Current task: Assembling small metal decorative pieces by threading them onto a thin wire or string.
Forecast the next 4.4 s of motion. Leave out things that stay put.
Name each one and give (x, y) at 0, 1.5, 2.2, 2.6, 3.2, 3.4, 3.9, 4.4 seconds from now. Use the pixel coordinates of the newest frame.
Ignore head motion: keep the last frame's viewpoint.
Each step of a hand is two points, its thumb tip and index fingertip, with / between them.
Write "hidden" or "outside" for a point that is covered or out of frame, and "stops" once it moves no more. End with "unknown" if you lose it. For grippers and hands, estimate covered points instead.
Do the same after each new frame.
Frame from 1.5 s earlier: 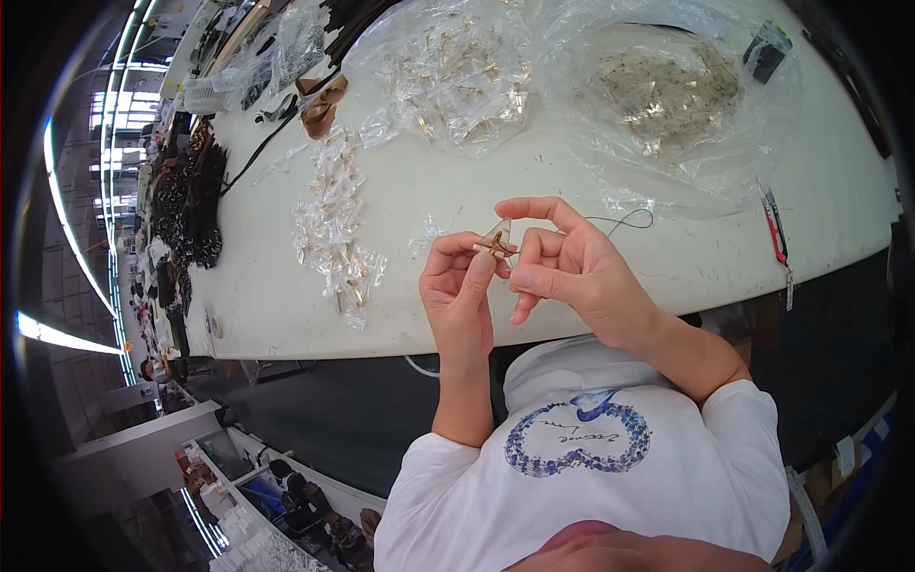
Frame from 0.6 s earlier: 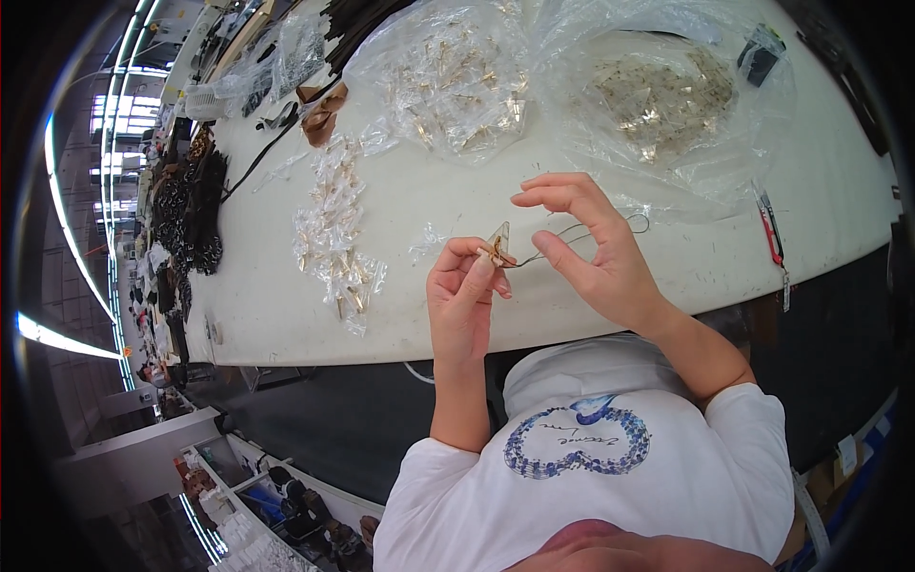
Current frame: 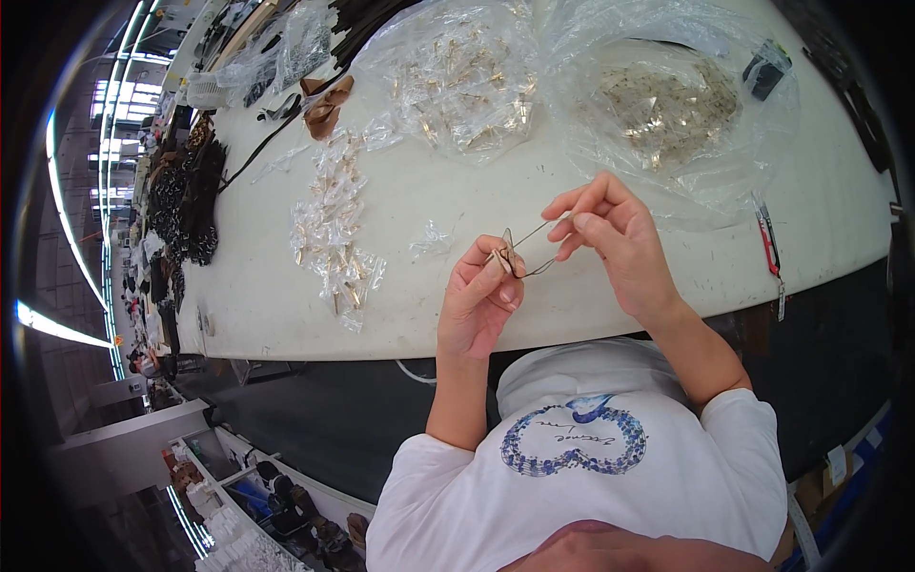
gold metal ornament with clear backing: (506, 256) (417, 248) (358, 253) (369, 246) (437, 233) (530, 250) (549, 269) (546, 266)
thin black thread: (540, 236) (592, 216) (574, 206) (608, 182) (674, 193) (664, 236) (684, 228) (684, 228)
left hand: (491, 260)/(499, 254) (405, 262)/(416, 243) (354, 269)/(356, 260) (364, 262)/(365, 253) (422, 246)/(418, 241) (514, 259)/(509, 250) (534, 278)/(528, 263) (535, 274)/(530, 261)
right hand: (572, 219)/(573, 225) (738, 189)/(719, 186) (796, 213)/(787, 213) (830, 180)/(824, 171) (879, 214)/(876, 194) (759, 182)/(755, 161) (581, 256)/(568, 250) (584, 260)/(565, 252)

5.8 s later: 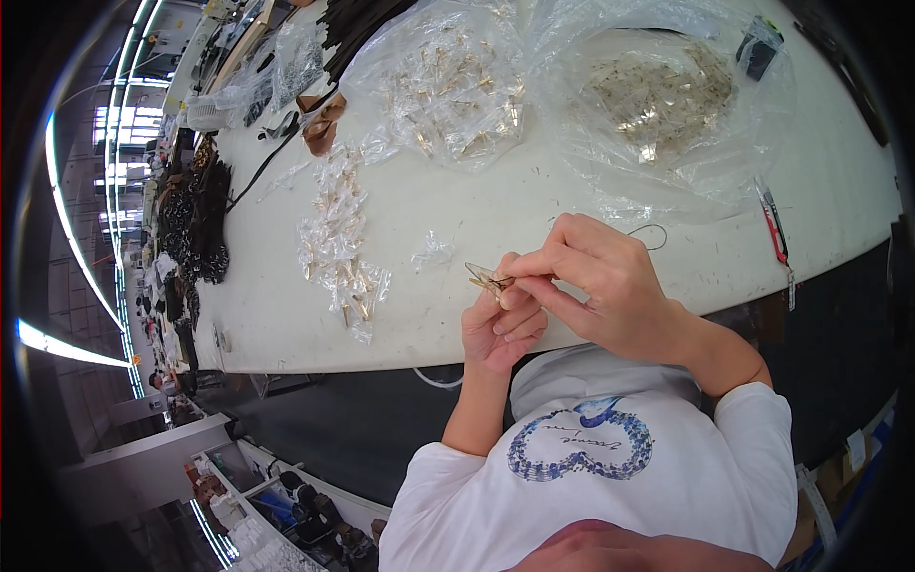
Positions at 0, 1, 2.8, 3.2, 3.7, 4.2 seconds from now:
gold metal ornament with clear backing: (488, 282) (497, 284) (515, 249) (439, 236) (460, 231) (506, 257)
thin black thread: (648, 235) (646, 240) (637, 223) (665, 213) (547, 224) (595, 207)
left hand: (489, 289)/(500, 279) (495, 292)/(505, 280) (503, 259)/(501, 251) (433, 250)/(432, 245) (449, 246)/(453, 238) (496, 268)/(489, 256)
right hand: (536, 283)/(529, 274) (534, 286)/(529, 273) (775, 149)/(748, 137) (889, 214)/(881, 210) (620, 220)/(609, 204) (537, 288)/(518, 236)

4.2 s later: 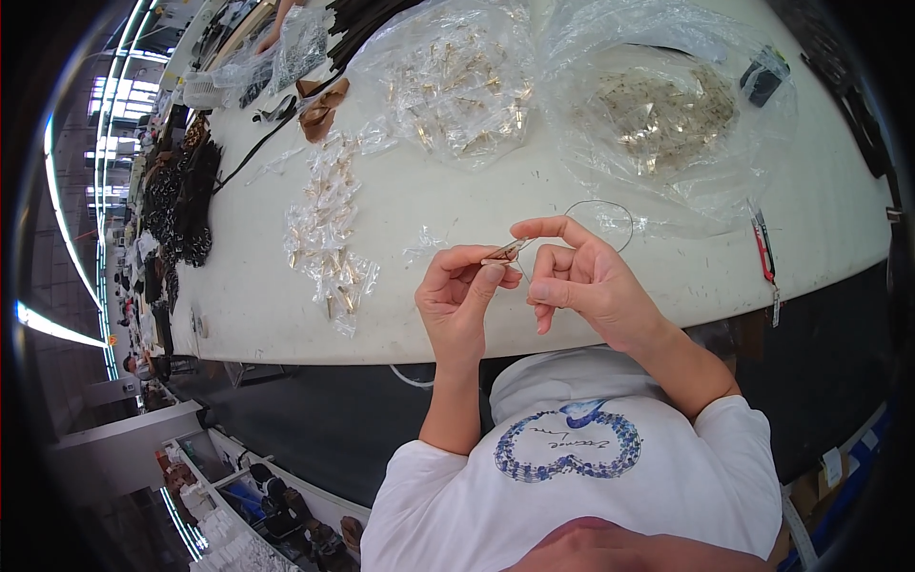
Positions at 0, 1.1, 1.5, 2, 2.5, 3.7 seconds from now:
gold metal ornament with clear backing: (505, 255) (523, 257) (524, 260) (521, 258) (521, 258) (491, 266)
thin black thread: (598, 212) (601, 209) (601, 208) (602, 207) (603, 209) (554, 231)
left hand: (494, 265)/(488, 252) (507, 270)/(505, 256) (510, 272)/(509, 258) (511, 269)/(508, 255) (512, 271)/(510, 255) (475, 269)/(483, 263)
right hand: (536, 287)/(518, 235) (542, 281)/(525, 240) (549, 280)/(535, 249) (546, 279)/(537, 248) (548, 276)/(538, 247) (607, 207)/(607, 203)

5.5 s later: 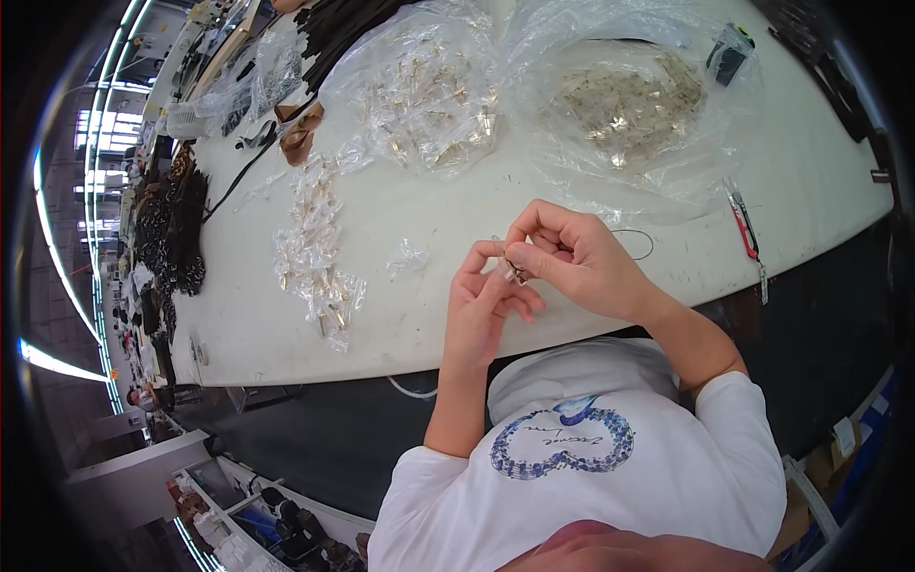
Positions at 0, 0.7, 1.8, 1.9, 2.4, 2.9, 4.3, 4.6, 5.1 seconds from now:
gold metal ornament with clear backing: (509, 267) (469, 239) (486, 268) (490, 270) (500, 268) (485, 241) (520, 254) (521, 257) (525, 260)
thin black thread: (635, 239) (626, 234) (607, 251) (611, 252) (605, 248) (590, 266) (605, 207) stops
left hand: (504, 267)/(517, 254) (470, 248)/(458, 225) (489, 263)/(483, 252) (490, 267)/(485, 258) (501, 267)/(497, 259) (486, 243)/(482, 238) (517, 264)/(517, 246) stops
right hand: (519, 252)/(518, 254) (528, 264)/(520, 262) (518, 316)/(514, 316) (520, 317)/(516, 317) (523, 319)/(522, 320) (536, 319)/(532, 319) (547, 276)/(545, 263) (541, 275)/(550, 258) (542, 272)/(553, 261)

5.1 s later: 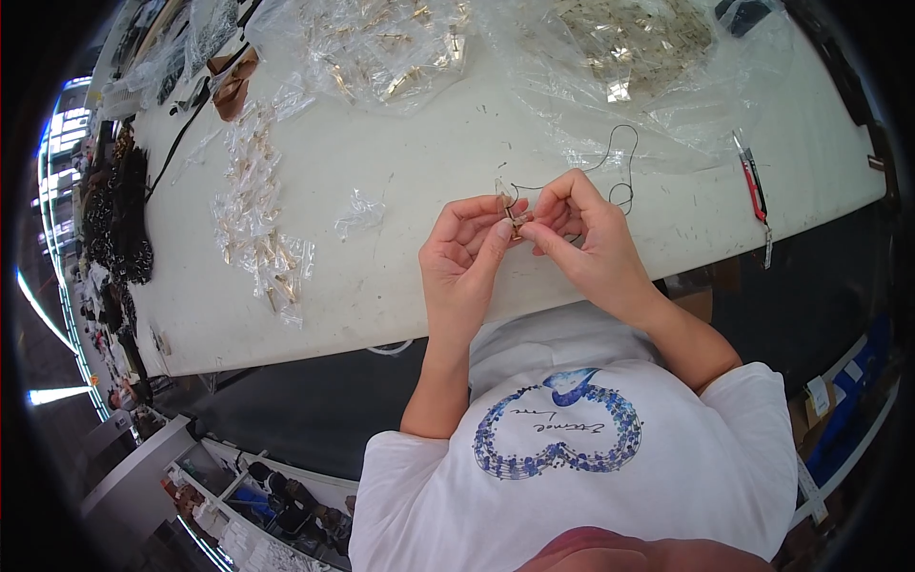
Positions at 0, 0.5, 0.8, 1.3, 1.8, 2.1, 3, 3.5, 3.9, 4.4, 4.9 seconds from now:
gold metal ornament with clear backing: (509, 214) (514, 221) (517, 220) (518, 221) (522, 214) (508, 208) (484, 205) (496, 197) (510, 195) (520, 203) (406, 208)
thin black thread: (609, 153) (611, 155) (620, 154) (632, 154) (551, 218) (561, 231) (528, 226) (517, 202) (543, 187) (551, 217) (542, 180)
left hand: (504, 224)/(502, 201) (512, 222)/(505, 209) (518, 236)/(513, 220) (510, 231)/(503, 215) (510, 231)/(516, 217) (509, 222)/(504, 212) (475, 204)/(477, 200) (494, 204)/(489, 202) (506, 211)/(501, 208) (514, 213)/(510, 216) (403, 206)/(406, 210)
right hand: (530, 229)/(543, 215) (535, 238)/(544, 222) (538, 242)/(546, 220) (552, 230)/(546, 216) (556, 212)/(544, 221) (569, 234)/(554, 239) (553, 219)/(536, 229) (526, 220)/(528, 205) (523, 228)/(528, 216) (536, 228)/(539, 215) (672, 153)/(658, 173)

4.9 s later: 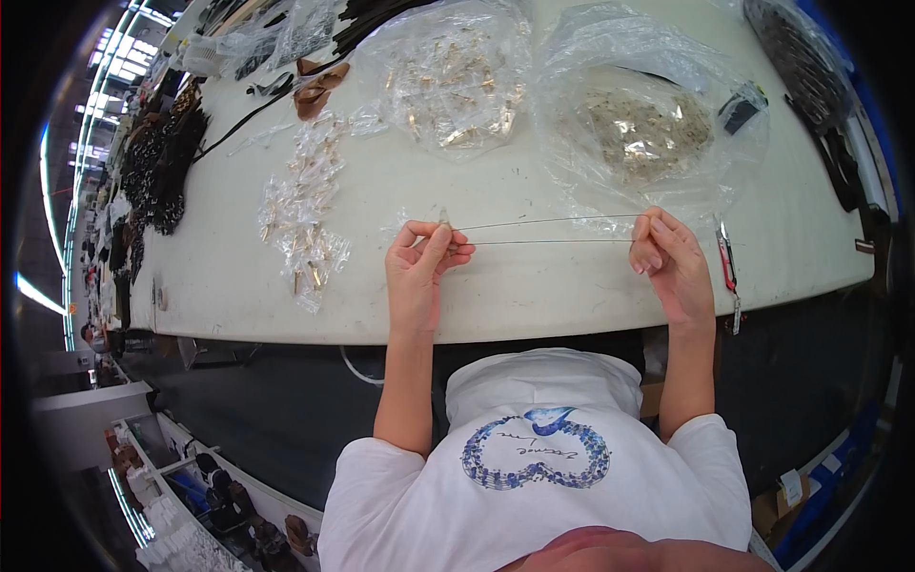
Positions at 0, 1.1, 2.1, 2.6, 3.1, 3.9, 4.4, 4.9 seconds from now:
gold metal ornament with clear backing: (446, 229) (537, 251) (546, 258) (533, 252) (522, 234) (468, 167) (554, 248) (537, 240)
thin black thread: (555, 229) (593, 237) (578, 260) (578, 270) (566, 251) (575, 226) (582, 235) (573, 234)
left hand: (444, 226)/(446, 231) (534, 251)/(531, 251) (540, 259)/(538, 256) (530, 251)/(526, 256) (518, 242)/(512, 239) (464, 171)/(466, 175) (547, 246)/(541, 244) (531, 245)/(527, 246)
right hand: (656, 221)/(643, 235) (552, 271)/(551, 251) (562, 264)/(567, 262) (660, 244)/(666, 238) (546, 249)/(540, 239) (676, 254)/(662, 257) (572, 247)/(578, 228) (612, 216)/(616, 202)

